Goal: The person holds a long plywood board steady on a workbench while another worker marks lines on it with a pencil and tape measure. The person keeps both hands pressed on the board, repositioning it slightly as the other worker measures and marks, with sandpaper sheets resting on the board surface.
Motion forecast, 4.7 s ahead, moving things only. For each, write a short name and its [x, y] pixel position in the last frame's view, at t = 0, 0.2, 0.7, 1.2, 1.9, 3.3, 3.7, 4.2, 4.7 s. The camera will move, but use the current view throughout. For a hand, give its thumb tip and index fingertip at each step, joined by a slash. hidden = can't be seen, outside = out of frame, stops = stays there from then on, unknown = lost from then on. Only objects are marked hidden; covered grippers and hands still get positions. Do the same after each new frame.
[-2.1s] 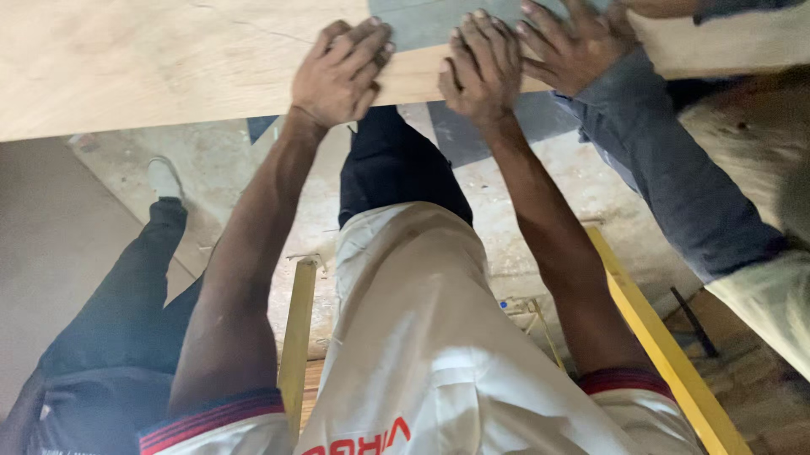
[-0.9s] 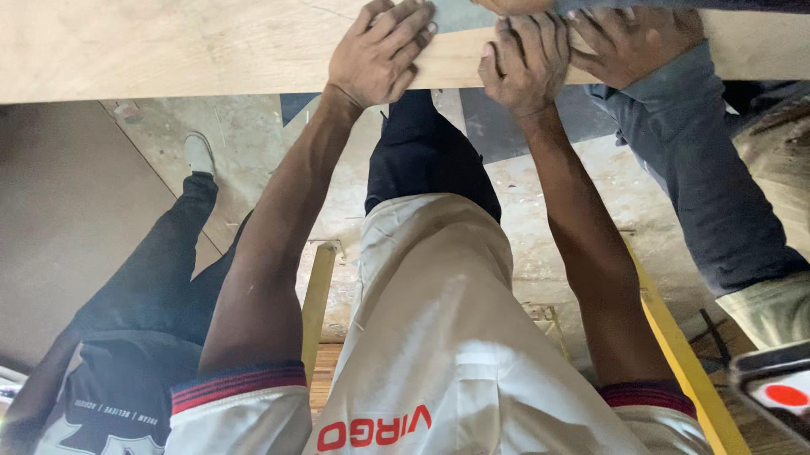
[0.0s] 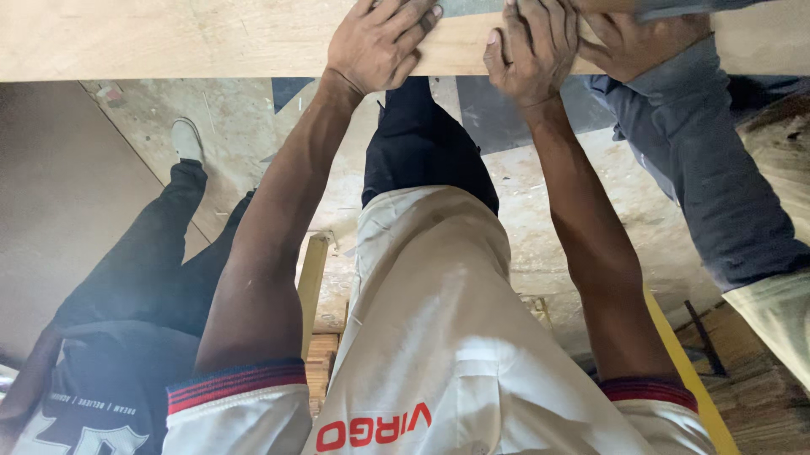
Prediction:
large grey laminate sheet: [471, 6] [471, 5] outside outside outside outside outside outside outside
left hand: [414, 51]/[429, 10] [414, 49]/[428, 10] [419, 48]/[438, 9] [426, 52]/[448, 11] outside outside outside outside outside
right hand: [500, 34]/[509, 4] [502, 32]/[511, 1] [506, 36]/[515, 5] [526, 25]/outside [510, 24]/outside [500, 19]/outside [500, 17]/outside [501, 17]/outside [506, 16]/outside

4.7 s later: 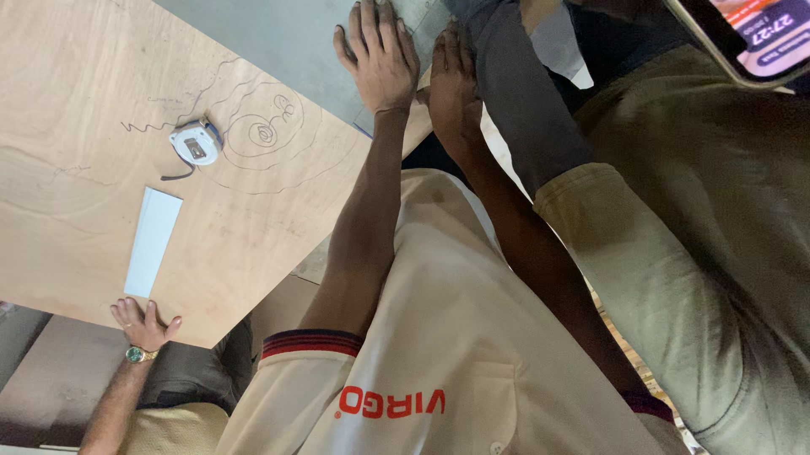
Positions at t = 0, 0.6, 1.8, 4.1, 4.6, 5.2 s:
large grey laminate sheet: [294, 35] [298, 41] [341, 62] [357, 84] [358, 85] [354, 75]
left hand: [398, 14]/outside [400, 15]/outside [389, 126]/[385, 117] unknown
right hand: [417, 91]/[441, 35] [415, 93]/[441, 34] [412, 98]/[441, 36] [391, 105]/[400, 75] [392, 107]/[401, 77] [396, 116]/[404, 79]

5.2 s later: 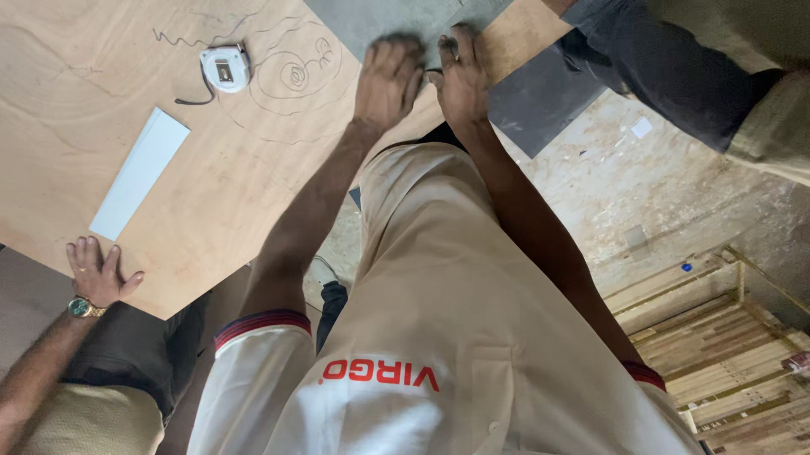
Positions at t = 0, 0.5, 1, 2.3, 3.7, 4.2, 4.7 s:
left hand: [419, 70]/[419, 51] [419, 89]/[421, 62] [418, 91]/[420, 64] [416, 95]/[417, 73] [418, 89]/[418, 64] stops

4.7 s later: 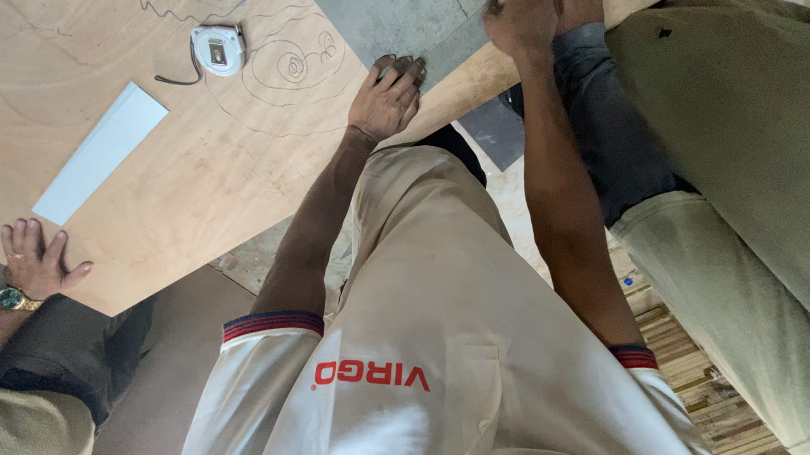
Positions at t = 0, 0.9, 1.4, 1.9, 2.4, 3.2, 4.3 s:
large grey laminate sheet: [402, 25] [404, 26] [404, 26] [405, 29] [405, 28] [382, 18] [382, 18]
narrow grey laminate strip: hidden hidden hidden hidden hidden [472, 43] [484, 75]
left hand: [419, 97]/[420, 73] [416, 99]/[417, 74] [417, 98]/[417, 75] [417, 99]/[418, 76] [420, 96]/[421, 71] [432, 81]/[425, 49] [434, 106]/[424, 100]
right hand: [478, 4]/[496, 7] [462, 28]/[485, 27] [462, 31]/[483, 30] [465, 35]/[485, 42] [465, 35]/[486, 33] [485, 34]/[511, 15] [496, 62]/[493, 56]

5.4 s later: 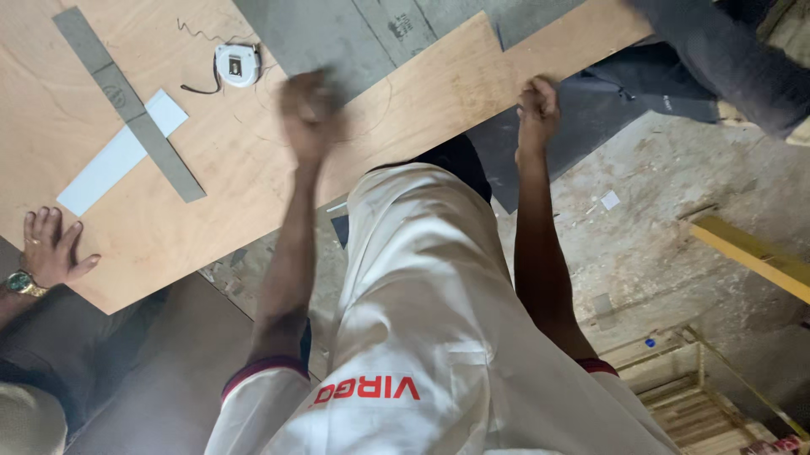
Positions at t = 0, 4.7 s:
left hand: [320, 88]/[315, 72] [498, 42]/[511, 9]
right hand: [527, 81]/[532, 75] outside

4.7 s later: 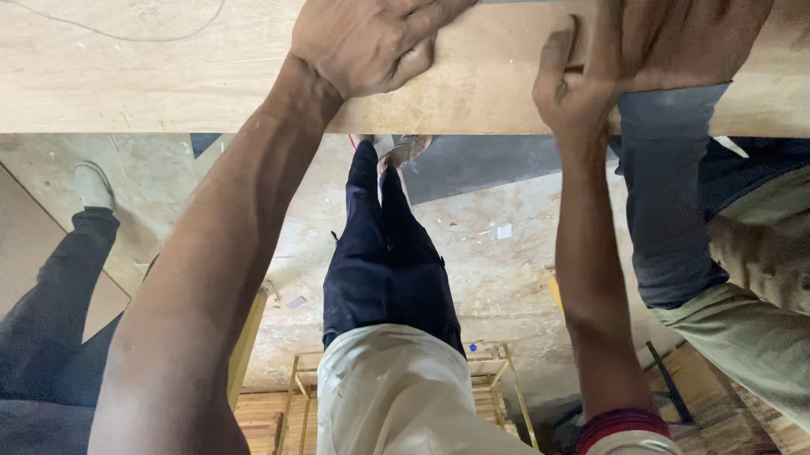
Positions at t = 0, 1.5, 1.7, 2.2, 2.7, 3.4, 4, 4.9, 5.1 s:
left hand: [430, 30]/outside [469, 75]/[482, 6] [478, 73]/outside [482, 61]/outside [470, 60]/outside [466, 60]/outside [456, 67]/outside stops
right hand: [561, 26]/outside [526, 28]/outside [532, 24]/outside [542, 15]/outside [539, 18]/outside [537, 19]/outside [523, 25]/outside [536, 23]/outside [538, 21]/outside

